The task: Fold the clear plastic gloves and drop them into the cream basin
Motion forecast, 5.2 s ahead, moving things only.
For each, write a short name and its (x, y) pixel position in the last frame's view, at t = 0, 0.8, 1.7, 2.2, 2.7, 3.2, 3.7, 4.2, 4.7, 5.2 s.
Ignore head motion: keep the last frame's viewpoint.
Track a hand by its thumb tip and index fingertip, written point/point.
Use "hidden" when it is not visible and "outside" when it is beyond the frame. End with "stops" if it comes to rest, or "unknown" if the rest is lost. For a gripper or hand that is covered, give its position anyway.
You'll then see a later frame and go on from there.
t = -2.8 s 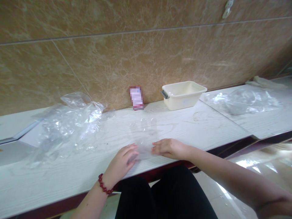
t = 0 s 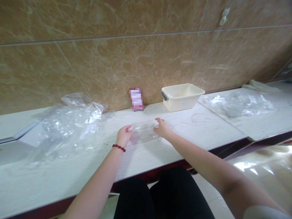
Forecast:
clear plastic glove: (144, 133) (144, 132) (144, 132) (145, 133) (146, 133) (141, 134) (145, 134) (145, 133) (150, 132) (143, 129)
left hand: (133, 131)/(132, 126) (132, 129)/(130, 123) (135, 138)/(132, 134) unknown
right hand: (155, 129)/(156, 119) (155, 125)/(156, 121) (158, 133)/(156, 131) (159, 125)/(158, 123) (155, 121)/(154, 120) (144, 131)/(144, 125) (144, 134)/(143, 125) (149, 129)/(151, 122) (161, 140)/(159, 141) (147, 125)/(146, 125)

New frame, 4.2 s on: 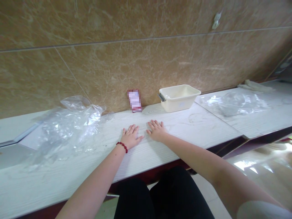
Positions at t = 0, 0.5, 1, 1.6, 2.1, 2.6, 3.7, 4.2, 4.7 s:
clear plastic glove: (143, 133) (148, 132) (141, 129) (134, 126) (138, 126) (139, 125) (138, 120) (138, 117) (139, 120)
left hand: (143, 136)/(139, 127) (148, 131)/(147, 123) (143, 132)/(146, 130) (127, 120)/(130, 117) (132, 124)/(133, 118) (132, 124)/(133, 122) (130, 122)/(130, 115) (130, 122)/(130, 115) (132, 126)/(133, 117)
right hand: (147, 130)/(149, 122) (158, 139)/(156, 141) (145, 125)/(144, 126) (143, 119)/(140, 121) (142, 121)/(140, 120) (144, 119)/(144, 120) (144, 116)/(146, 114) (142, 121)/(143, 115) unknown

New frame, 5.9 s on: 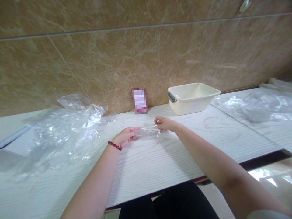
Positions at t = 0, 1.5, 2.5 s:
clear plastic glove: (148, 132) (144, 132) (145, 120)
left hand: (138, 136)/(142, 128) (140, 140)/(142, 128) (145, 130)/(138, 118)
right hand: (156, 127)/(155, 125) (150, 130)/(151, 122) (149, 121)/(149, 122)

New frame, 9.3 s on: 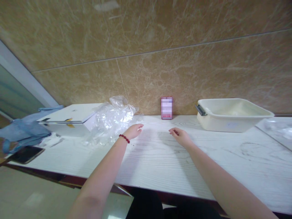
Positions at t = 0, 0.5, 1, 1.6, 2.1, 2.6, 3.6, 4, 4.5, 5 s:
clear plastic glove: hidden hidden (124, 129) (123, 124) (137, 127) (157, 139) (171, 119) (171, 127) (172, 147) (173, 156)
left hand: (142, 131)/(145, 127) (127, 131)/(131, 126) (126, 117)/(126, 118) (120, 103)/(121, 105) (133, 106)/(134, 108) (144, 115)/(146, 118) (162, 105)/(162, 106) (162, 116)/(162, 116) (161, 154)/(163, 153) (155, 178)/(162, 159)
right hand: (171, 131)/(169, 132) (172, 131)/(170, 132) (172, 132)/(170, 132) (172, 131)/(169, 133) (162, 141)/(163, 129) (174, 124)/(171, 124) (181, 101)/(179, 103) (185, 116)/(180, 113) (183, 163)/(177, 155) (187, 185)/(180, 166)

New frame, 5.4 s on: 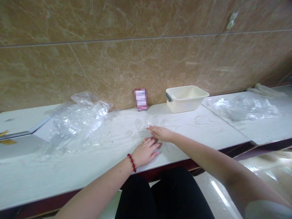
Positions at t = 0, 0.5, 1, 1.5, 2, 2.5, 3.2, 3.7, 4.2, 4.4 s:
left hand: (159, 153)/(162, 145) (159, 154)/(162, 145) (142, 133)/(144, 128) (148, 135)/(150, 128) (141, 127)/(141, 119) (130, 127)/(126, 125) (131, 130)/(129, 132) (136, 127)/(134, 124) (141, 129)/(138, 123) (142, 129)/(139, 124)
right hand: (152, 133)/(147, 129) (147, 126)/(143, 120) (149, 124)/(149, 118) (148, 145)/(149, 134) unknown

